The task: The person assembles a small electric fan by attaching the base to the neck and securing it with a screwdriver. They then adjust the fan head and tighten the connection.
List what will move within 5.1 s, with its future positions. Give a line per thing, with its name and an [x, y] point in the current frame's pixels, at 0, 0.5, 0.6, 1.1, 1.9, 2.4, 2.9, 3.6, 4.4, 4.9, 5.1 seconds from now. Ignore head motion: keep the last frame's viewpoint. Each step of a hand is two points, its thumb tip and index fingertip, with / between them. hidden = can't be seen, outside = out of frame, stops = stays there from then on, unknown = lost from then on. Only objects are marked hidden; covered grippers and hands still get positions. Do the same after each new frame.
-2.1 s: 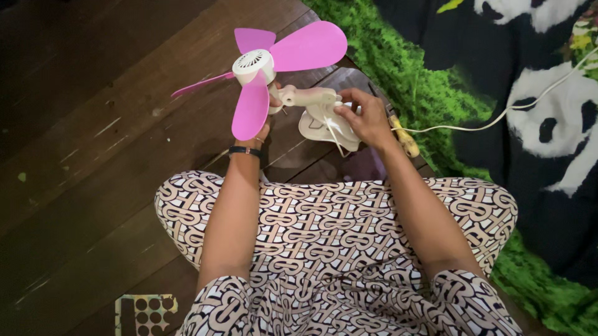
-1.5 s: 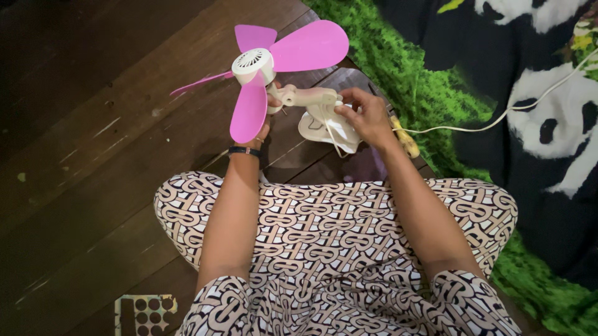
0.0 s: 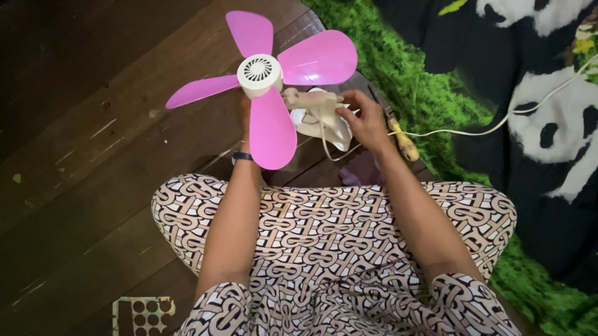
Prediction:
small fan with pink blades and white neck: [263, 79] [264, 94] [262, 95] [272, 102] [405, 76] [425, 90] [414, 77] [416, 80] [417, 75] [402, 74] [403, 75]
white clip base of the fan: [320, 123] [320, 123] [320, 123] [320, 123] [320, 123] [333, 120] [328, 120] [325, 118] stops
left hand: [280, 105]/[278, 86] [281, 110]/[278, 93] [282, 112]/[279, 96] [285, 110]/[279, 97] [376, 106]/[383, 71] [318, 121]/[320, 97] [328, 120]/[321, 107] [330, 119]/[321, 115] [328, 119]/[320, 113] [333, 113]/[324, 111] [333, 113]/[325, 110]
right hand: [337, 110]/[341, 97] [339, 118]/[339, 104] [341, 113]/[337, 103] [341, 113]/[336, 113] [348, 119]/[354, 98] [365, 108]/[378, 92] [364, 107]/[376, 87] [360, 110]/[375, 91] [363, 109]/[377, 88] [348, 110]/[362, 89] [350, 109]/[363, 88]

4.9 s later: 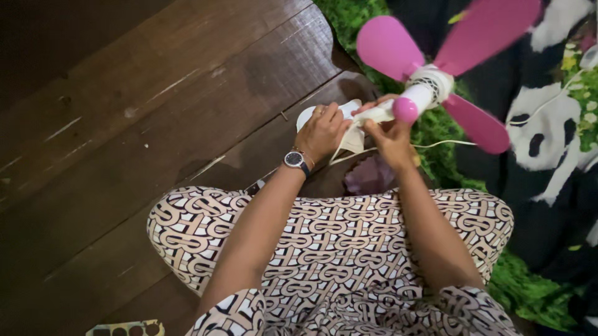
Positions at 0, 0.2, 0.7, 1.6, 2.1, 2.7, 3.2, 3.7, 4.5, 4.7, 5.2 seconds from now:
small fan with pink blades and white neck: [425, 91] [426, 92] [429, 90] [417, 69] [389, 61] [391, 65] [385, 64] [368, 54] [385, 55] [377, 59] [374, 66]
white clip base of the fan: [338, 125] [339, 126] [341, 124] [347, 154] [358, 162] [358, 163] [357, 162] [355, 154] [364, 145] [361, 149] [358, 152]
left hand: [350, 124]/[340, 121] [350, 124]/[341, 120] [348, 132]/[354, 114] [352, 138]/[356, 123] [362, 140]/[366, 125] [364, 137]/[367, 124] [363, 135]/[366, 120] [367, 134]/[360, 115] [369, 139]/[368, 119] [364, 145]/[360, 108] [354, 147]/[342, 126]
right hand: [368, 122]/[383, 102] [369, 121]/[384, 101] [374, 119]/[377, 104] [377, 114]/[378, 97] [376, 136]/[378, 113] [372, 136]/[378, 118] [379, 129]/[375, 114] [373, 116]/[368, 106] [381, 107]/[379, 100] [380, 122]/[378, 99] [369, 138]/[369, 104]

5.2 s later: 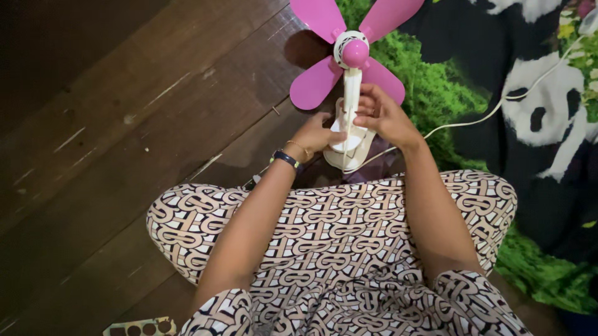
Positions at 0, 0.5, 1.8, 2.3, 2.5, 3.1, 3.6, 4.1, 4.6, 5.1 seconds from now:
small fan with pink blades and white neck: [352, 53] [346, 46] [357, 50] [336, 50] [329, 53] [330, 55] [329, 56] [325, 58] [331, 56] [329, 53]
white clip base of the fan: [349, 140] [335, 123] [329, 126] [341, 129] [339, 132] [335, 133] [335, 133] [335, 133] [339, 129] [338, 128]
small metal screw: [276, 110] [276, 110] [276, 110] [276, 110] [276, 110] [276, 110] [310, 107] [346, 105] [360, 105] [344, 111]
left hand: [344, 135]/[332, 117] [334, 125]/[334, 112] [326, 125]/[322, 114] [340, 127]/[339, 120] [334, 118]/[329, 106] [283, 109]/[269, 91] [285, 114]/[276, 106] [345, 122]/[344, 105] [325, 130]/[326, 116] [329, 120]/[327, 111]
right hand: [355, 124]/[352, 91] [343, 114]/[345, 84] [335, 122]/[339, 95] [345, 120]/[341, 92] [342, 123]/[345, 106] [342, 122]/[344, 110] [340, 123]/[343, 111] [350, 108]/[344, 102] [361, 109]/[361, 101] [346, 111]/[347, 107]

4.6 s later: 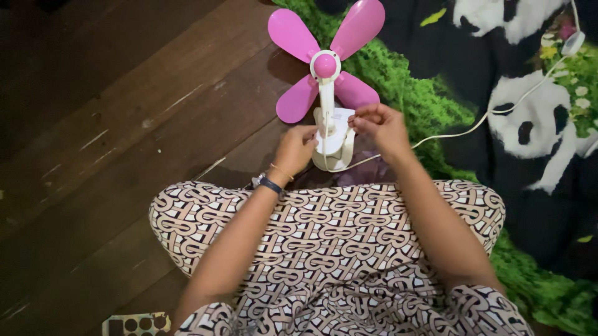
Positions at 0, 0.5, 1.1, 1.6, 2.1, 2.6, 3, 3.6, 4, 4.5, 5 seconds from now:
small metal screw: [350, 119] [336, 124] stops
left hand: [319, 141]/[320, 128] [323, 131]/[322, 123] [326, 128]/[324, 120] stops
right hand: [355, 121]/[355, 114] [341, 123]/[342, 119] [342, 123]/[343, 119] [342, 124]/[344, 120] [341, 124]/[343, 121] [343, 124]/[344, 120] [346, 122]/[343, 116] [344, 120]/[345, 120] [344, 119]/[346, 123] [343, 123]/[342, 117] [342, 118]/[342, 122]

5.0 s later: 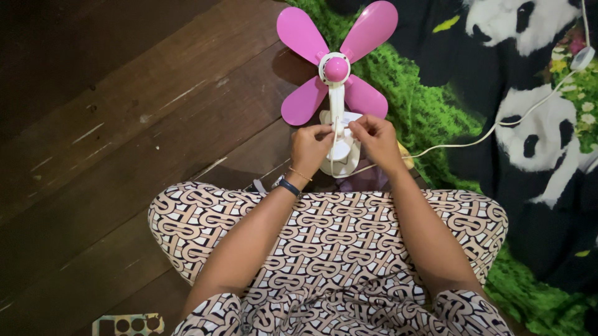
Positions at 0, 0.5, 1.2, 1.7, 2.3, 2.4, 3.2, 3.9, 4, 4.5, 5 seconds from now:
small fan with pink blades and white neck: [335, 72] [334, 72] [336, 72] [337, 72] [340, 71] [345, 74] [373, 91] [376, 88] [374, 86] [369, 86] [357, 88]
white clip base of the fan: [341, 146] [341, 145] [342, 147] [340, 145] [338, 144] [335, 147] [336, 162] [342, 160] [341, 158] [331, 163] [326, 162]
small metal screw: [347, 128] [346, 128] [345, 129] [347, 127] [355, 111] [353, 111] [328, 122] [336, 123] [350, 121] [336, 137] [336, 136]
left hand: [336, 132]/[331, 126] [336, 133]/[331, 127] [343, 137]/[331, 131] [337, 134]/[324, 127] [332, 130]/[329, 120] [331, 131]/[329, 121] [336, 148]/[335, 139] [331, 143]/[336, 135] [330, 142]/[335, 135] [329, 141]/[333, 134] [328, 140]/[328, 132]
right hand: [352, 125]/[351, 129] [349, 129]/[351, 126] [349, 130]/[350, 127] [354, 126]/[354, 122] [361, 114]/[357, 112] [359, 113]/[356, 112] [335, 124]/[333, 119] [344, 123]/[343, 119] [355, 125]/[353, 120] [343, 141]/[343, 134] [339, 138]/[340, 132]

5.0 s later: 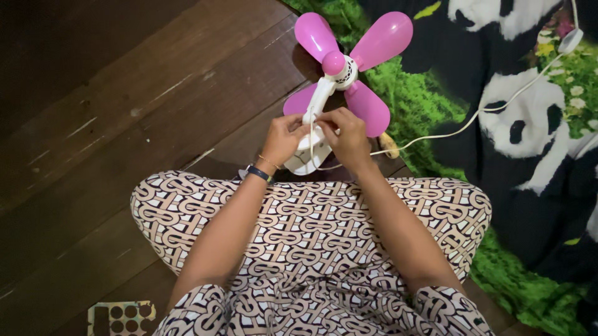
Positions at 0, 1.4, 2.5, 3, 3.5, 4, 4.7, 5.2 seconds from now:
white clip base of the fan: [309, 149] [320, 141] [324, 141] [324, 141] [325, 141] [325, 141] [322, 146] [324, 147]
small metal screw: [316, 121] [329, 126] [327, 126] [328, 125] [329, 127] [328, 129] hidden hidden
right hand: [320, 124]/[320, 118] [337, 116]/[330, 128] [330, 130]/[333, 129] [333, 127]/[333, 127] [335, 127]/[334, 128] [329, 136]/[332, 130] [334, 125]/[332, 123] [332, 130]/[332, 125]

